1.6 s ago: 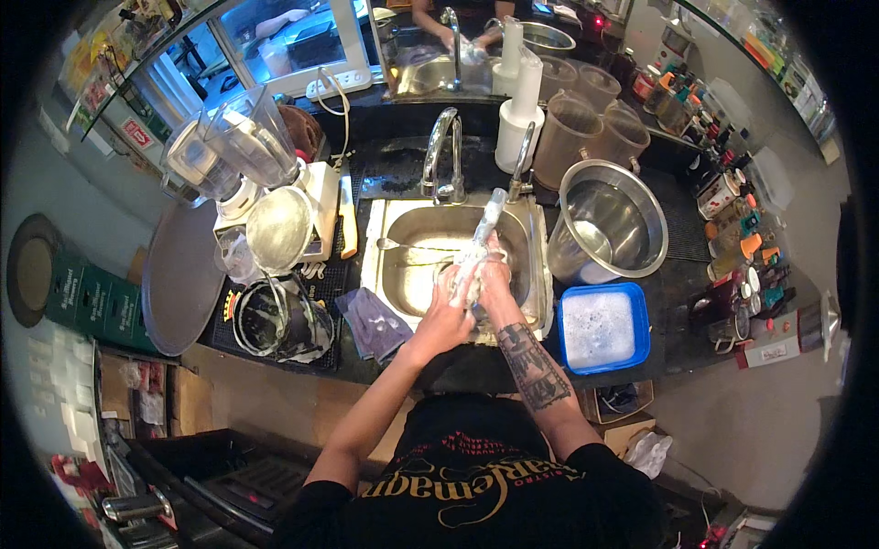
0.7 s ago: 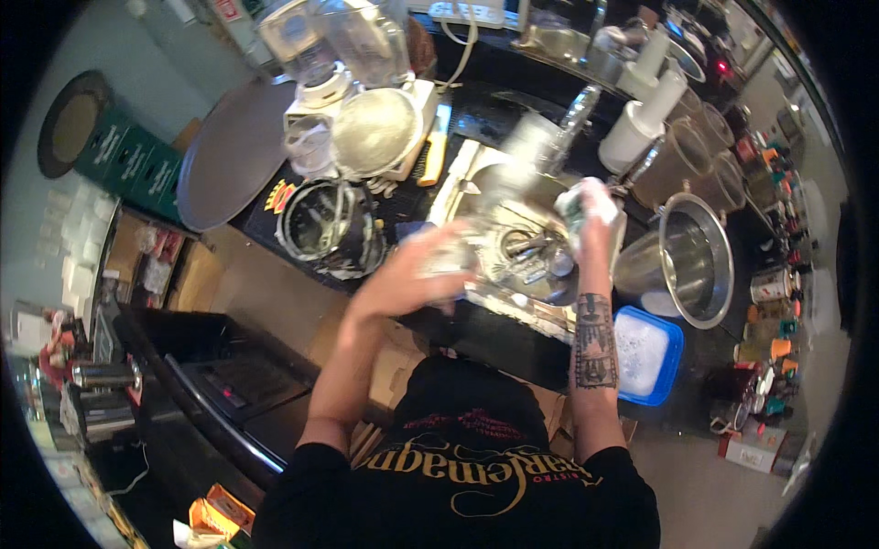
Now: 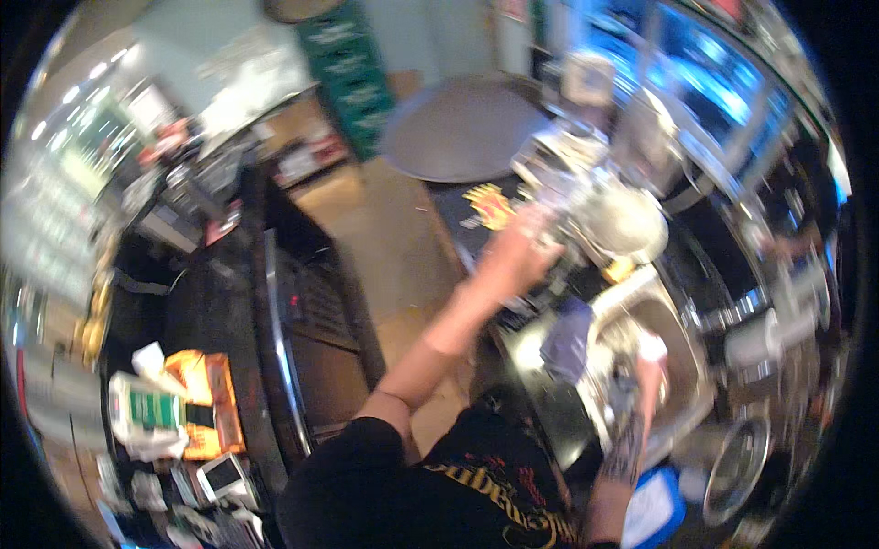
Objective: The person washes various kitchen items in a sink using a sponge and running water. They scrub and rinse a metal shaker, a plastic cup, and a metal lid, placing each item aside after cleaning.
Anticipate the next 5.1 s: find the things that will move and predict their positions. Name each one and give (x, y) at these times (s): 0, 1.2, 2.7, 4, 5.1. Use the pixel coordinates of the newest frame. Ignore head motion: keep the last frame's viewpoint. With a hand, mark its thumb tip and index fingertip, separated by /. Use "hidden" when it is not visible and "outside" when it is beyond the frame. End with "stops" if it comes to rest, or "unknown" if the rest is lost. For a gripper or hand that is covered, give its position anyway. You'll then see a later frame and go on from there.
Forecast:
yellow and green sponge: (651, 349) (651, 388) (698, 421) (652, 434) (660, 389)
steel muddler: (566, 206) (586, 207) stops
long bar spoon: hidden (613, 355) (589, 284) (611, 201) (611, 201)
long bar spoon: hidden hidden hidden (625, 355) (642, 391)
left hand: (557, 250)/(549, 211) (564, 361)/(568, 356) (628, 294)/(652, 311) (622, 363)/(622, 359) (606, 404)/(611, 403)
right hand: (643, 354)/(647, 343) (674, 395)/(670, 376) (687, 423)/(714, 405) (632, 431)/(667, 420) (668, 391)/(681, 375)

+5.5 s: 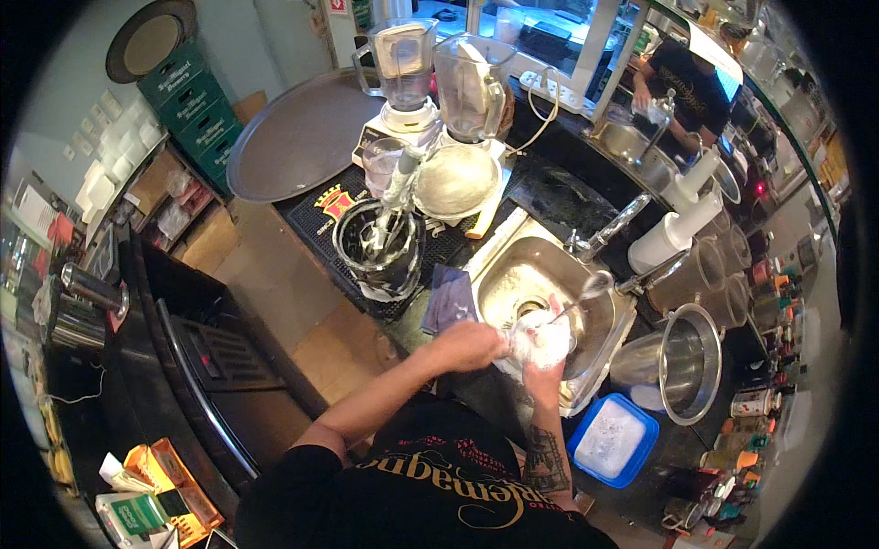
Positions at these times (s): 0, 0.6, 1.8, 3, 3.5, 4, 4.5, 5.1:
yellow and green sponge: (543, 338) (555, 318) (600, 429) (586, 318) (558, 335) (562, 335) (573, 351) (561, 353)
long bar spoon: (556, 316) (426, 247) hidden (426, 170) stops
metal ice tongs: hidden hidden (550, 306) (537, 320) (547, 329) (520, 289) (320, 221) (315, 220)
left hand: (503, 345)/(498, 343) (471, 262)/(494, 272) (537, 320)/(535, 312) (503, 330)/(528, 316) (506, 364)/(519, 358) (519, 325)/(535, 312) (357, 246)/(362, 235) (363, 244)/(357, 238)
right hand: (526, 335)/(536, 311) (539, 322)/(540, 313) (581, 438)/(608, 427) (582, 317)/(581, 308) (553, 323)/(554, 314) (538, 349)/(552, 313) (555, 362)/(574, 332) (549, 369)/(566, 342)

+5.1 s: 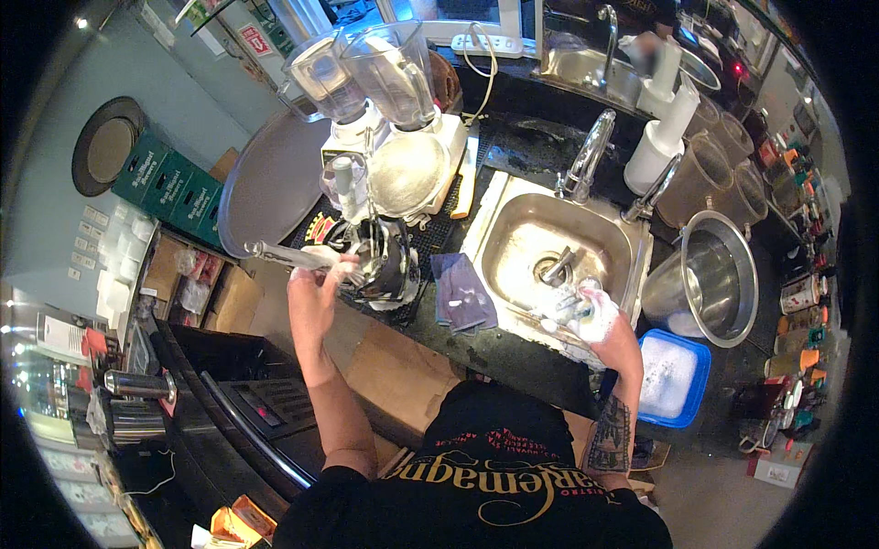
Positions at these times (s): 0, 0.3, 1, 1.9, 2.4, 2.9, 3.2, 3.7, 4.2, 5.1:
yellow and green sponge: (582, 307) (579, 313) (574, 317) (566, 262) (557, 318) (660, 376) (657, 347) (588, 300) (582, 287) (603, 272)
metal ice tongs: (295, 257) (327, 250) (357, 242) (357, 245) hidden hidden hidden hidden hidden hidden
steel jigger: (559, 266) (559, 266) (559, 266) (564, 277) (528, 268) (534, 264) (547, 273) (549, 248) (549, 244) (558, 277)
left hand: (346, 263)/(340, 259) (365, 249)/(372, 238) (379, 250)/(383, 229) (328, 242)/(319, 208) (521, 240)/(533, 244) (540, 237)/(544, 241) (541, 240)/(545, 251) (530, 222)/(556, 219) (536, 217)/(563, 226) (557, 261)/(569, 261)
right hand: (573, 327)/(584, 294) (567, 327)/(577, 295) (558, 327)/(571, 298) (561, 270)/(561, 264) (542, 335)/(548, 305) (640, 394)/(665, 368) (636, 361)/(669, 329) (570, 305)/(579, 288) (569, 290)/(576, 276) (615, 274)/(617, 260)

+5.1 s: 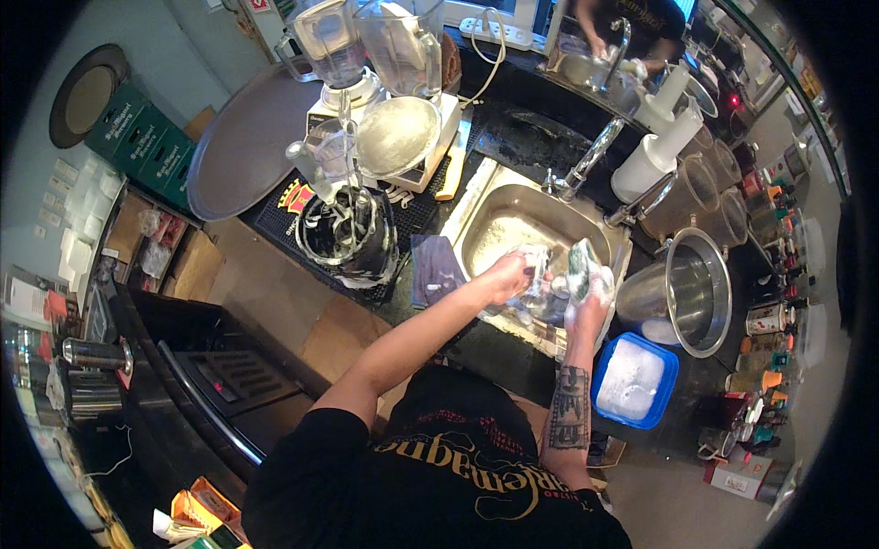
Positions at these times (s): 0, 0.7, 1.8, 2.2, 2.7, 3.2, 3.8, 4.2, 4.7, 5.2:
yellow and green sponge: (581, 270) (576, 250) (540, 285) (556, 274) (555, 296) (537, 279) (540, 276) (564, 275) (563, 274) (561, 233)
steel jigger: (534, 270) (525, 265) (320, 232) (348, 235) stops
small metal shaker lid: hidden hidden hidden (531, 272) (542, 285) (515, 271) (517, 267) (537, 274) (544, 274) (523, 249)
left hand: (537, 254)/(549, 255) (520, 259)/(528, 258) (326, 220)/(326, 204) (527, 292)/(530, 254) (551, 275)/(546, 256) (534, 244)/(544, 253) (524, 245)/(532, 245) (539, 264)/(546, 257) (544, 280)/(550, 270) (528, 278)/(525, 257)
right hand: (593, 274)/(596, 260) (566, 250)/(570, 234) (545, 301)/(549, 297) (543, 278)/(538, 271) (562, 276)/(552, 266) (519, 287)/(527, 264) (518, 279)/(530, 259) (543, 269)/(553, 261) (572, 267)/(556, 265) (575, 212)/(564, 208)

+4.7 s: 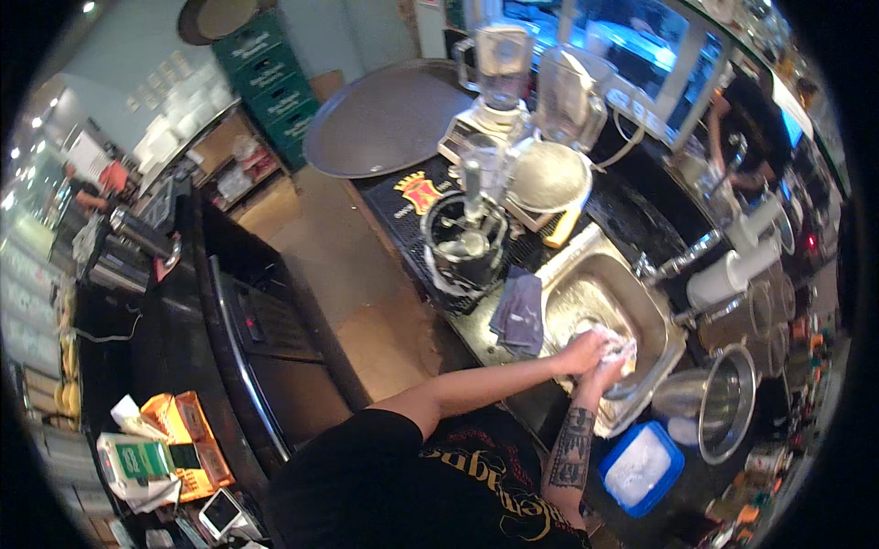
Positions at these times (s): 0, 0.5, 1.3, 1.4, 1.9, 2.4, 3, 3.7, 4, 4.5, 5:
yellow and green sponge: (618, 351) (634, 313) (576, 278) (575, 257) (584, 273) (597, 331) (573, 307) (641, 322) (667, 432) (659, 461) (645, 459)
small metal shaker lid: (604, 344) (600, 315) (436, 201) (437, 210) (449, 231) stops
yellow-handled knife: (566, 222) (566, 222) (566, 222) (566, 222) (583, 236) (598, 271) (590, 297) (560, 276) (582, 231) (583, 205) (604, 216)
left hand: (604, 349)/(611, 343) (596, 341)/(599, 322) (448, 205)/(451, 192) (448, 212)/(446, 194) (533, 298)/(538, 284) (548, 321)/(556, 320) (541, 331)/(528, 322) (509, 321)/(503, 300) (547, 269)/(541, 256) (552, 226)/(548, 218) (559, 248)/(575, 231)
right hand: (628, 348)/(614, 342) (653, 299)/(645, 292) (568, 263)/(567, 263) (562, 251)/(565, 251) (571, 265)/(566, 262) (597, 320)/(596, 309) (558, 306)/(560, 296) (645, 321)/(645, 318) (651, 436)/(667, 429) (627, 476)/(649, 461) (620, 457)/(626, 454)

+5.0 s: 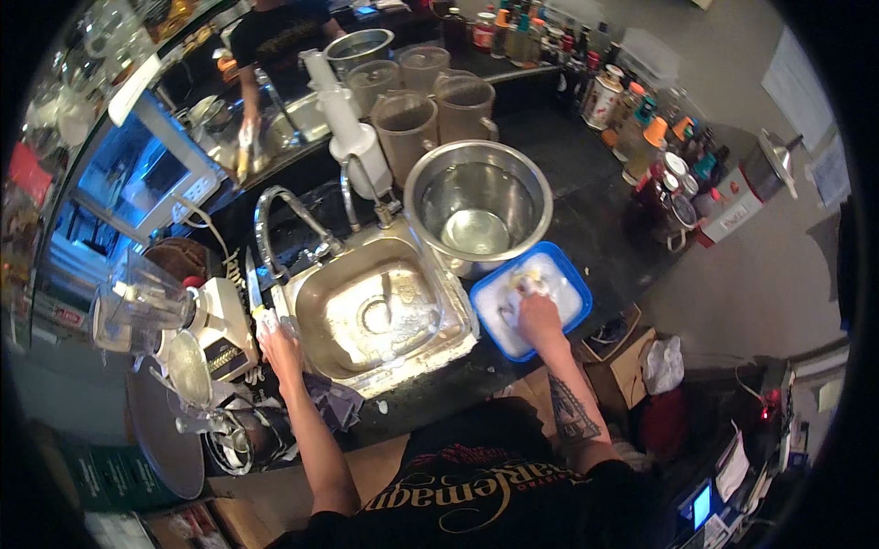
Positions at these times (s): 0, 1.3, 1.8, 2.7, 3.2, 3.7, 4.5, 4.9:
yellow-handled knife: (255, 291) (220, 345) stops
clear plastic cup: (192, 409) (192, 409) (192, 409) (192, 409) (192, 409) (180, 411) (121, 479) (243, 381)
left hand: (283, 334)/(271, 314) (321, 432)/(316, 419) (337, 344)/(333, 328) (343, 289)/(354, 291) (233, 306)/(235, 303) (192, 429)/(169, 399) (123, 469)/(100, 472) (285, 378)/(223, 356)
right hand: (516, 312)/(516, 302) (318, 250)/(314, 247) (333, 270)/(328, 272) (336, 281)/(332, 290) (315, 309)/(323, 316) (337, 314)/(336, 313) (335, 311)/(344, 317) (344, 307)/(341, 299)

